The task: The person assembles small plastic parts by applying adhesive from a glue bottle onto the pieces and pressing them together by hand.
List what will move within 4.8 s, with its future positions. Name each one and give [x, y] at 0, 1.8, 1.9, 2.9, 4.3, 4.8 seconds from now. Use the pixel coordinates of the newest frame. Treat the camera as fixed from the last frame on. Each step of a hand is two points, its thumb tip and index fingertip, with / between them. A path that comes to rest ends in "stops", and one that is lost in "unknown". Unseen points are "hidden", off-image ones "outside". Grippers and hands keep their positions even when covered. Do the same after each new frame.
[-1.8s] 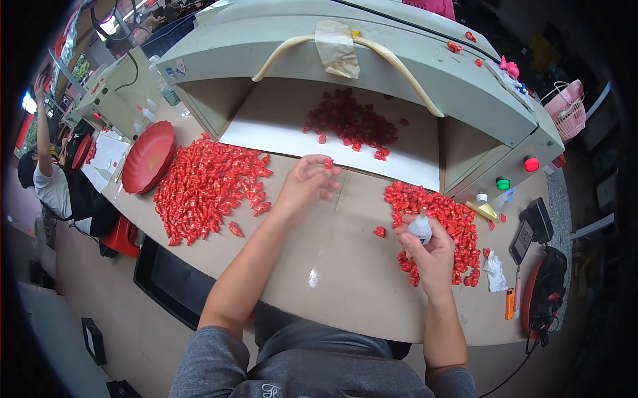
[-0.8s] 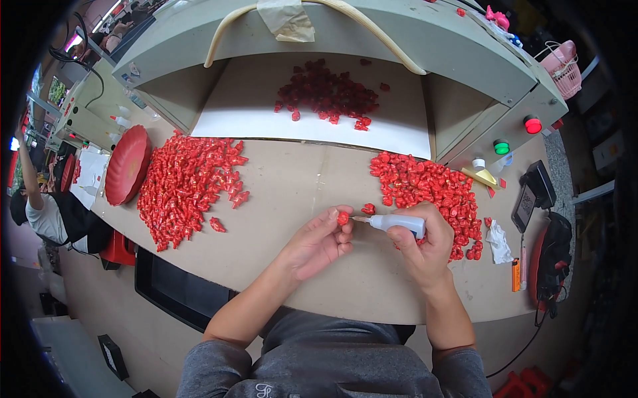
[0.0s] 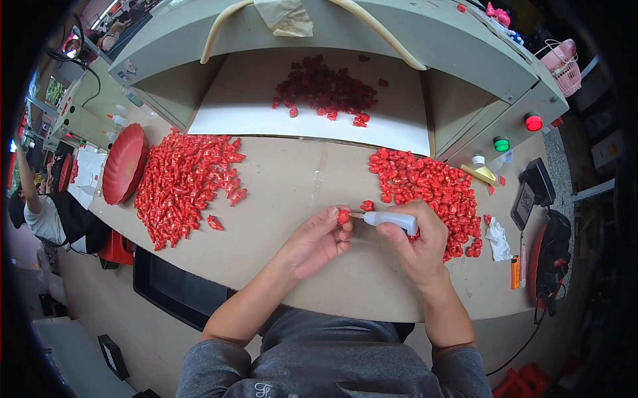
small white glue bottle: [392, 221] [373, 218] [372, 219] [406, 204] [398, 214] [394, 219]
small red plastic piece: [343, 216] [299, 187] [299, 188] [332, 208] [353, 214] [355, 217]
small red plastic piece: [367, 206] hidden hidden [369, 207] [365, 213] [360, 218]
left hand: [333, 209]/[347, 212] [297, 189]/[310, 182] [297, 189]/[309, 181] [325, 207]/[341, 200] [352, 219]/[357, 211] [352, 220]/[358, 211]
right hand: [375, 230]/[390, 213] [383, 219]/[373, 202] [382, 219]/[372, 203] [380, 207]/[377, 197] [374, 217]/[374, 212] [369, 222]/[366, 216]

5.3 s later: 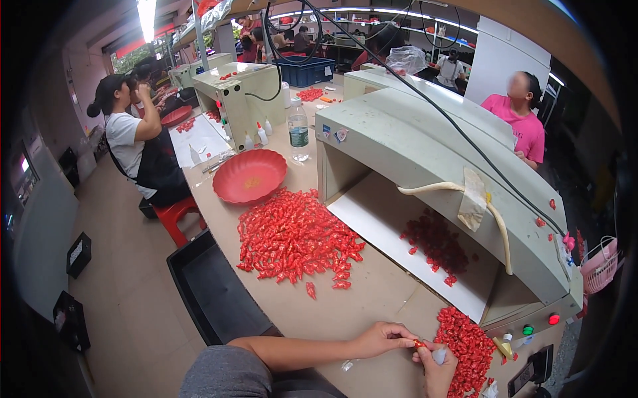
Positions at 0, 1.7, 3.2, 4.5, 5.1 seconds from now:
small red plastic piece: hidden [420, 344] [360, 280] stops
small red plastic piece: [422, 345] [425, 347] [353, 279] stops
small red plastic piece: hidden hidden [413, 321] [406, 335] [406, 336]
right hand: [423, 350]/[423, 345] [425, 348]/[426, 346] [442, 355]/[445, 348] [422, 357]/[440, 349] [424, 355]/[441, 349]

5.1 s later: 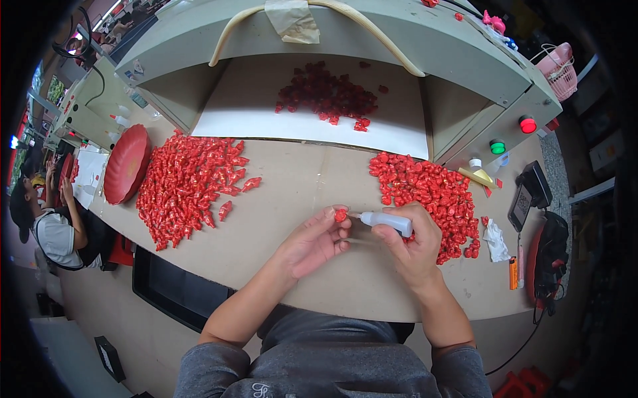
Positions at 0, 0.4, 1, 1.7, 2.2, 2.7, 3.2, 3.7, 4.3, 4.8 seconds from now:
small white glue bottle: [388, 222] [389, 221] [388, 221] [413, 225] [396, 223] [387, 220] [396, 223] [402, 212] [398, 216] [390, 215]
small red plastic piece: [340, 215] [341, 213] [339, 209] [310, 193] [334, 198] [341, 204] [346, 207] [352, 210] [351, 215] [347, 215]
left hand: [330, 212]/[344, 210] [331, 212]/[340, 206] [329, 215]/[331, 203] [304, 199]/[314, 193] [320, 200]/[334, 193] [331, 205]/[345, 199] [332, 208]/[347, 201] [340, 213]/[348, 205] [343, 221]/[346, 212] [338, 220]/[343, 212]
right hand: [371, 231]/[388, 213] [370, 232]/[391, 213] [371, 231]/[391, 213] [396, 226]/[405, 218] [379, 224]/[381, 212] [362, 213]/[363, 201] [368, 216]/[370, 206] [370, 209]/[369, 200] [367, 217]/[366, 210] [361, 217]/[359, 213]

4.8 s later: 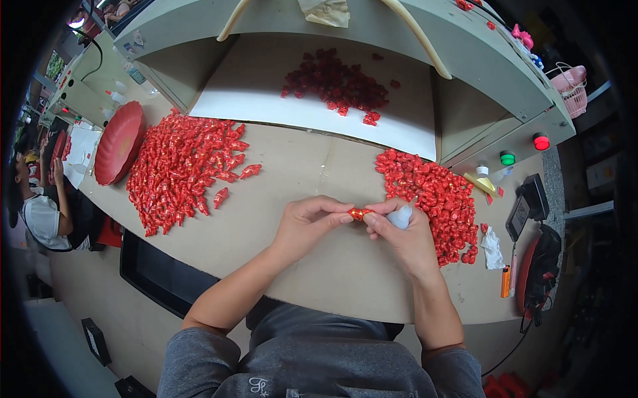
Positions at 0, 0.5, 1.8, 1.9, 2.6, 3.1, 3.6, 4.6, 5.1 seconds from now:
small white glue bottle: [400, 217] [374, 220] [406, 224] [405, 226] [402, 218] [402, 219] [403, 220] [407, 213] [396, 220]
small red plastic piece: [355, 213] [324, 214] [367, 216] [364, 218] [364, 210] [363, 211] [365, 211] [361, 206] hidden
small red plastic piece: [365, 214] [347, 214] [376, 216] [373, 218] [372, 212] [369, 213] [372, 212] [375, 205] hidden
left hand: [345, 217]/[350, 209] [321, 216]/[323, 209] [345, 218]/[350, 211] [348, 219]/[353, 211] [352, 215]/[360, 208] [351, 216]/[359, 209] [352, 216]/[360, 210] [361, 212]/[365, 202] [255, 178]/[247, 168]
right hand: [370, 216]/[368, 212] [356, 218]/[357, 214] [367, 216]/[367, 213] [370, 218]/[371, 215] [374, 213]/[376, 210] [373, 218]/[374, 213] [374, 215]/[377, 212] [378, 209]/[378, 203] [371, 208]/[366, 201]

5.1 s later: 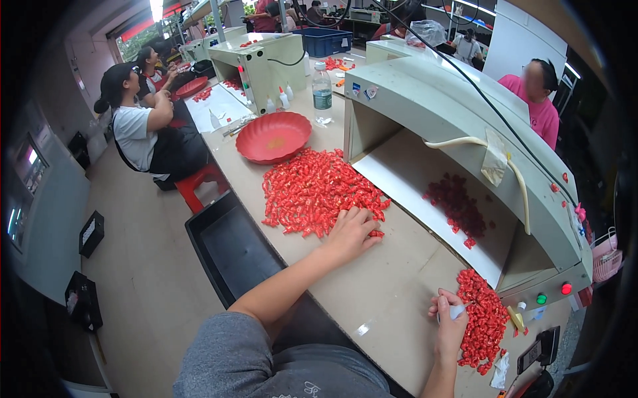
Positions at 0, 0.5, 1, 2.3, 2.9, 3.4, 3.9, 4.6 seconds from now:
small white glue bottle: [455, 312] [455, 313] [470, 316] [471, 306] [474, 310] [471, 309] [463, 308] [462, 307]
left hand: [382, 240]/[380, 230] outside [444, 255]/[455, 249] [441, 264]/[447, 262] [428, 280]/[435, 283] [429, 280]/[438, 286] [430, 281]/[435, 290] [429, 281]/[432, 291]
right hand: [444, 298]/[441, 293] [443, 299]/[440, 294] [468, 299]/[458, 297] [478, 306]/[471, 299] [476, 308]/[474, 309] [471, 307]/[471, 308] [456, 306]/[464, 306] [454, 305]/[462, 305]

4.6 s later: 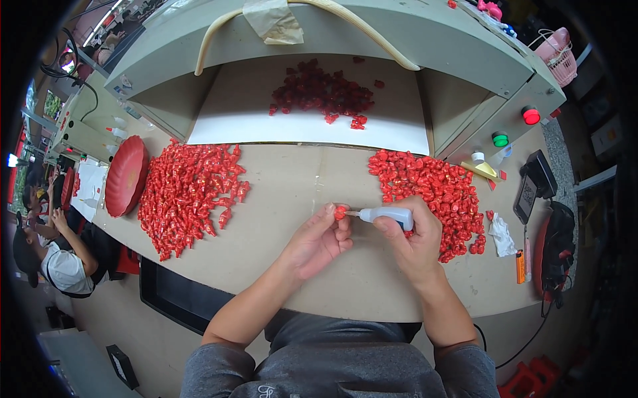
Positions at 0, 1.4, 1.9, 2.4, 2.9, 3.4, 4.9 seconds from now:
small white glue bottle: [387, 216] [389, 214] [421, 183] [380, 213] [419, 198] [410, 201] [396, 213]
small red plastic piece: [340, 212] [338, 206] [322, 188] [281, 178] [330, 180] [355, 194] [354, 218]
small red plastic piece: hidden hidden hidden hidden hidden [379, 194] [364, 216]
left hand: [330, 204]/[341, 214] [325, 205]/[333, 200] [310, 192]/[321, 183] [277, 188]/[289, 178] [317, 189]/[330, 180] [339, 201]/[354, 191] [344, 225]/[348, 214]
right hand: [373, 221]/[386, 212] [373, 220]/[388, 210] [415, 186]/[422, 184] [408, 219]/[402, 206] [398, 203]/[397, 193] [387, 197]/[387, 189] [367, 218]/[368, 213]

